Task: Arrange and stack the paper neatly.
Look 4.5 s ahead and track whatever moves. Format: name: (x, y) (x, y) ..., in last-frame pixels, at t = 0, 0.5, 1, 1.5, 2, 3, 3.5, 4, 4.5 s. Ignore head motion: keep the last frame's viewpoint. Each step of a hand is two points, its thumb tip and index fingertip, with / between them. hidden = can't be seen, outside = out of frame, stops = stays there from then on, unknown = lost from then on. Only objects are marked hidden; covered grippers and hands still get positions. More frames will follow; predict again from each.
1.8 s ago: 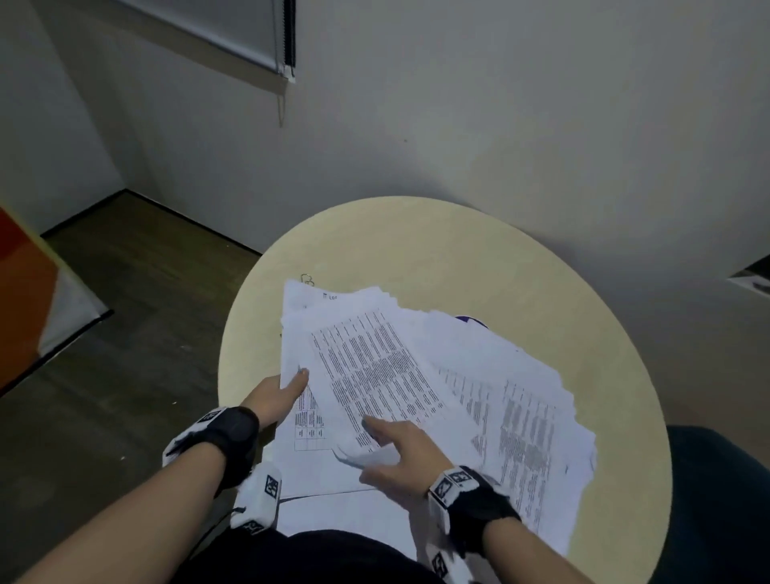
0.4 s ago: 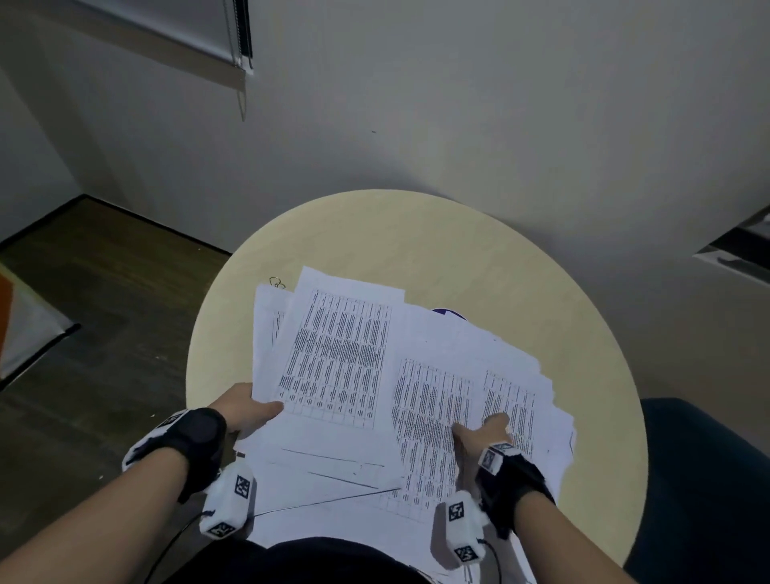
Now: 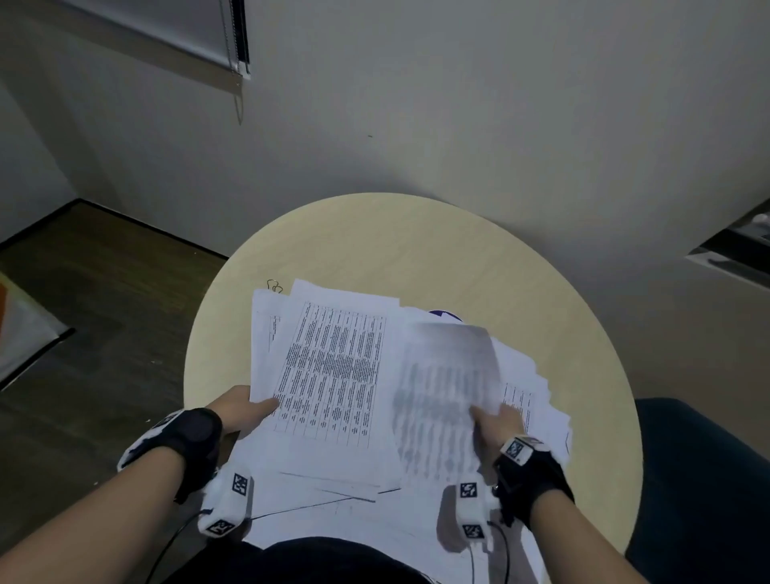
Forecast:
stack of printed papers: (327, 379) (317, 390) (343, 387) (417, 285) (418, 325) (405, 369) (403, 358) (424, 327) (435, 296)
printed paper sheet: (332, 371) (317, 384) hidden hidden hidden hidden hidden hidden hidden
printed paper sheet: (439, 407) (417, 383) (346, 388) hidden hidden hidden hidden hidden hidden
left hand: (279, 400)/(276, 411) (291, 394)/(287, 406) (312, 379)/(310, 387) (382, 329)/(379, 297) (389, 311)/(383, 306) (337, 350)/(328, 330) (336, 346)/(331, 346) (348, 300)/(351, 300) (356, 310)/(359, 311)
right hand: (468, 406)/(474, 415) (459, 375)/(460, 381) (387, 398)/(423, 363) (453, 304)/(465, 285) (476, 288)/(533, 234) (471, 410)/(478, 387) (465, 408)/(473, 387) (483, 375)/(480, 373) (459, 331)/(464, 363)

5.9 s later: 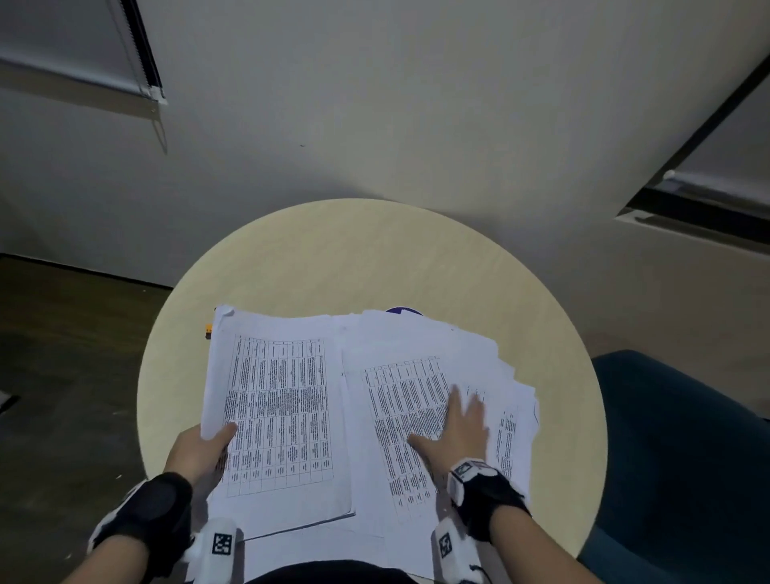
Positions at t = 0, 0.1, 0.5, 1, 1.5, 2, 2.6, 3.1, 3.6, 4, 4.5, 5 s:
stack of printed papers: (279, 415) (280, 414) (280, 414) (273, 417) (268, 428) (278, 418) (275, 418) (286, 416) (295, 419) (297, 425) (299, 424) (306, 425)
printed paper sheet: (407, 427) (418, 435) (434, 433) (389, 353) (308, 424) (278, 414) (276, 415) (279, 403) hidden hidden hidden hidden
printed paper sheet: hidden hidden hidden hidden (447, 411) (447, 411) (409, 418) (353, 331) (307, 392) (305, 409) (301, 415) (308, 420)
bunch of printed sheets: hidden hidden hidden hidden hidden hidden hidden (458, 429) (458, 429) (422, 446) (456, 418) (470, 376)
left hand: (232, 426)/(229, 444) (233, 426)/(228, 444) (234, 426)/(231, 440) (234, 426)/(232, 441) (214, 392)/(220, 422) (240, 426)/(238, 421) (236, 429)/(233, 425) (248, 405)/(255, 422) (250, 415)/(248, 422) (243, 430)/(251, 412) (241, 432)/(250, 415) (250, 430)/(262, 420)
right hand: (409, 434)/(458, 386) (425, 450)/(488, 411) (449, 446)/(476, 425) (409, 344)/(409, 351) (347, 421)/(369, 411) (344, 417)/(374, 373) (455, 399)/(458, 394) (389, 419)/(352, 390) (396, 413)/(419, 372) (433, 454)/(483, 413) (502, 409)/(501, 420) (506, 375)/(506, 375)

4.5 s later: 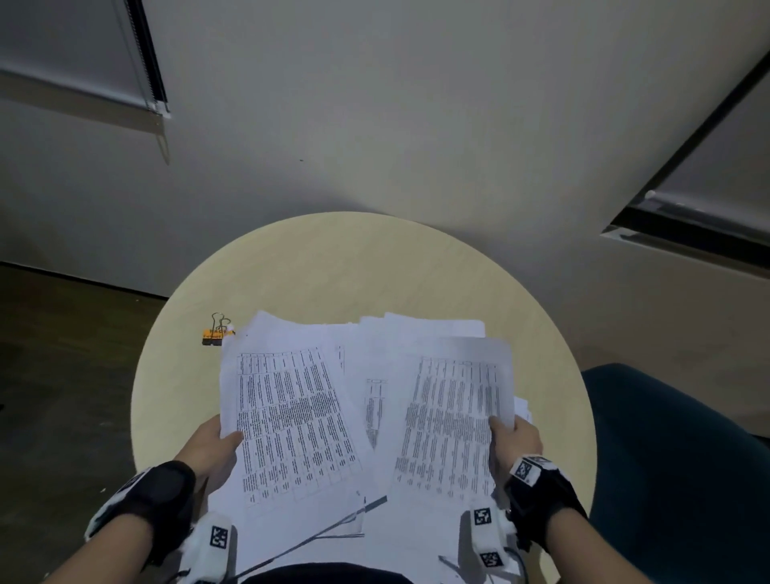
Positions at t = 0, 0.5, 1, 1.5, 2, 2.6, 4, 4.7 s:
stack of printed papers: (292, 431) (300, 432) (308, 440) (355, 338) (352, 330) (369, 341) (371, 381) (371, 380)
bunch of printed sheets: (448, 421) (461, 380) (316, 436) (357, 340) hidden hidden hidden hidden
left hand: (235, 437)/(244, 422) (244, 435)/(256, 425) (261, 389)/(260, 410) (305, 321)/(305, 328) (337, 349)/(325, 318) (341, 355)/(332, 324) (305, 383)/(302, 360) (311, 402)/(308, 400)
right hand: (493, 417)/(492, 427) (497, 382)/(496, 383) (340, 417)/(374, 390) (392, 355)/(406, 342) (391, 325)/(401, 307) (393, 353)/(409, 356) (443, 407)/(449, 388) (418, 428)/(436, 416)

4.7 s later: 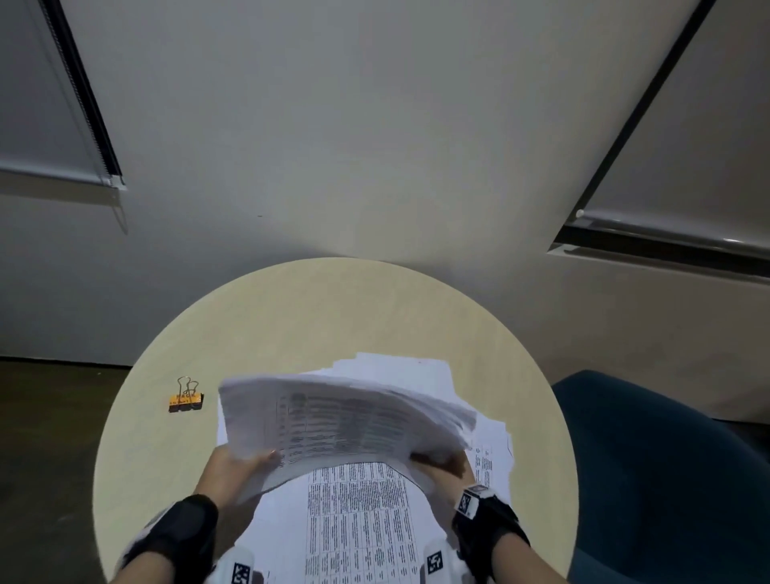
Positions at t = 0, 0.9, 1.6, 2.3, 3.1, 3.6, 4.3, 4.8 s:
stack of printed papers: (343, 424) (346, 389) (215, 505) (247, 485) (299, 466) (333, 348) (342, 376) (321, 373)
bunch of printed sheets marked HR: (359, 512) (359, 512) (346, 491) (413, 387) (292, 453) (330, 351) hidden hidden
left hand: (284, 455)/(281, 454) (238, 391)/(257, 400) (159, 531)/(156, 526) (192, 489)/(194, 482) (252, 464)/(244, 447) (282, 382)/(285, 362) (278, 371)/(306, 370) (228, 403)/(216, 380)
right hand: (395, 465)/(413, 450) (393, 404)/(395, 405) (388, 487)/(443, 464) (455, 402)/(457, 411) (336, 461)/(368, 423) (384, 347)/(384, 337) (404, 339)/(379, 323) (405, 394)/(409, 379)

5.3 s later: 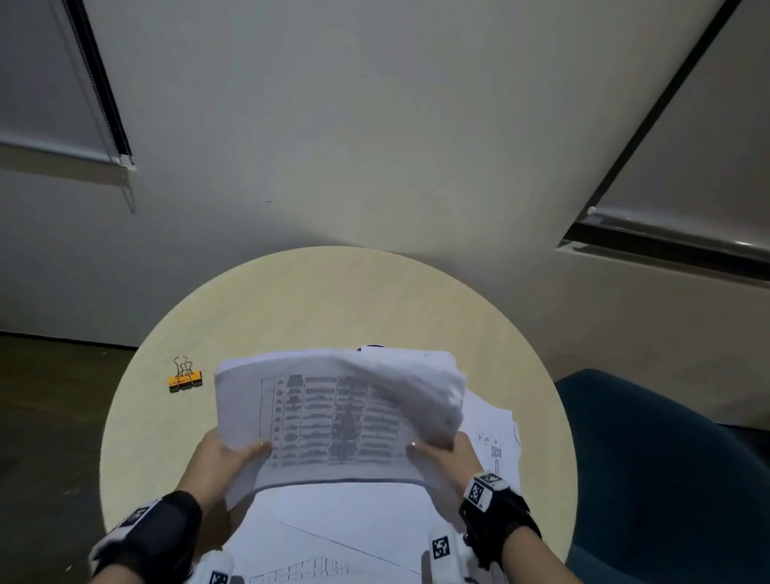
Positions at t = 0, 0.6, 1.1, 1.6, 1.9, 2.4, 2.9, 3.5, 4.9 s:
stack of printed papers: (337, 419) (345, 404) (360, 364) (260, 457) (257, 458) (257, 465) (259, 465) (258, 465) (262, 503)
bunch of sheets with blank backs: hidden hidden hidden (384, 487) (384, 487) (387, 496) (383, 484) (383, 484) (338, 375)
bunch of sheets with blank backs: hidden hidden hidden (413, 383) (413, 383) (413, 390) (385, 385) (369, 378) hidden
left hand: (269, 443)/(264, 427) (267, 439)/(264, 440) (237, 351)/(287, 361) (213, 468)/(212, 469) (209, 470)/(205, 475) (210, 480)/(203, 483) (210, 485)/(200, 495) (208, 486)/(199, 497) (228, 479)/(210, 507)
right hand: (399, 441)/(416, 436) (408, 450)/(412, 460) (386, 376)/(386, 387) (340, 438)/(345, 431) (401, 473)/(426, 422) (402, 512)/(448, 430) (382, 528)/(427, 443) (412, 466)/(428, 462) (442, 349)/(427, 339)

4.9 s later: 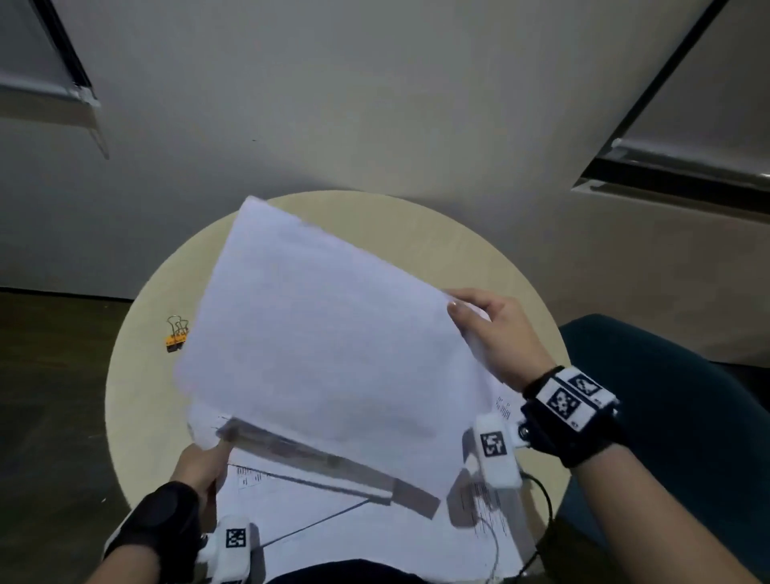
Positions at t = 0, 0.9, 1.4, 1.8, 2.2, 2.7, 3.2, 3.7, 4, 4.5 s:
stack of printed papers: (271, 455) (275, 449) (291, 425) (289, 424) (291, 428) (287, 419) (282, 422) (283, 430) (281, 423) (269, 438)
bunch of sheets with blank backs: (337, 343) (305, 402) (290, 411) (286, 427) (289, 423) (284, 412) (279, 422) (274, 428) (273, 422) (267, 439)
bunch of sheets with blank backs: hidden (396, 355) (396, 355) (396, 355) (396, 355) (396, 355) (394, 398) (395, 427) (408, 383) (343, 364)
left hand: (235, 433)/(219, 462) (212, 404)/(231, 438) (254, 398)/(232, 435) (262, 400)/(250, 420) (261, 404)/(248, 434) (256, 416)/(249, 427) (253, 428)/(241, 444) (244, 444)/(224, 463) (249, 443)/(226, 463) (260, 460)/(244, 456)
right hand: (450, 309)/(434, 300) (316, 475)/(316, 465) (350, 408)/(365, 364) (349, 412)/(364, 402) (355, 418)/(370, 405) (344, 408)/(363, 384) (409, 425)/(440, 399) (417, 407)/(432, 402) (469, 359)/(482, 373) (358, 397)/(352, 386)

